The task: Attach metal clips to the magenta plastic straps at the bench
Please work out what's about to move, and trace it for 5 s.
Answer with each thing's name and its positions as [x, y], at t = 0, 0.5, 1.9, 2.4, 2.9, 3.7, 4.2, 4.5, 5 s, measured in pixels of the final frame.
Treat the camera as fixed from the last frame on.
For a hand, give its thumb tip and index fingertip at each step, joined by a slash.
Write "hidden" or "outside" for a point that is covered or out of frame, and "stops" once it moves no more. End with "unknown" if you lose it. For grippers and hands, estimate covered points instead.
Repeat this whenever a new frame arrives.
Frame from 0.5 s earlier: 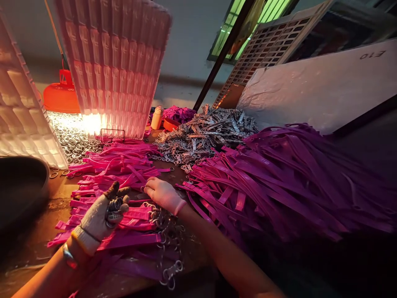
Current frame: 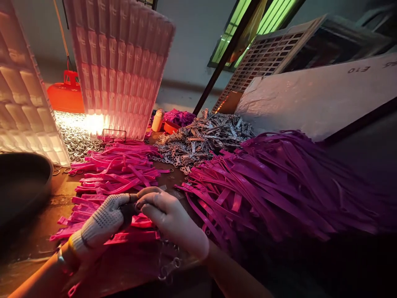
handful of metal clips: [127, 213] hidden hidden [99, 216] [121, 220] hidden hidden hidden hidden
magenta plastic strap: [93, 263] [100, 258] hidden hidden hidden hidden hidden hidden hidden
metal swivel clip: hidden hidden hidden hidden hidden hidden [132, 228] [137, 222] [160, 192]
left hand: [142, 205]/[144, 206] [135, 209]/[130, 219] [134, 215]/[133, 218] [110, 193]/[121, 195] [140, 205]/[147, 201] [136, 218]/[139, 212] unknown
right hand: [142, 206]/[136, 210] [143, 211]/[139, 212] [144, 214]/[149, 211] [183, 162]/[184, 162] [185, 149]/[182, 151] [134, 220]/[128, 218] [133, 232]/[127, 231] [138, 227]/[133, 233] [164, 193]/[156, 192]

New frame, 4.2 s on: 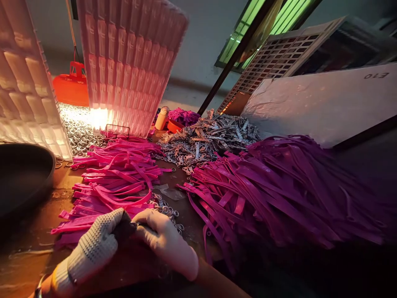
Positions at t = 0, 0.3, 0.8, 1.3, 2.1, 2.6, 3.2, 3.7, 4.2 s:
magenta plastic strap: hidden hidden [111, 211] [114, 223] [107, 246] [123, 204] hidden hidden hidden
metal swivel clip: [134, 225] [139, 219] [163, 190] [149, 197] [136, 209] [150, 209] hidden hidden hidden
metal swivel clip: hidden hidden hidden hidden hidden hidden hidden [140, 192] [138, 203]
right hand: [135, 229]/[129, 227] [140, 224]/[135, 230] [167, 191]/[159, 190] [154, 199]/[147, 194] [139, 215]/[138, 207] [144, 220]/[153, 213] [189, 155]/[187, 158] [147, 194]/[139, 185] [141, 204]/[140, 196]

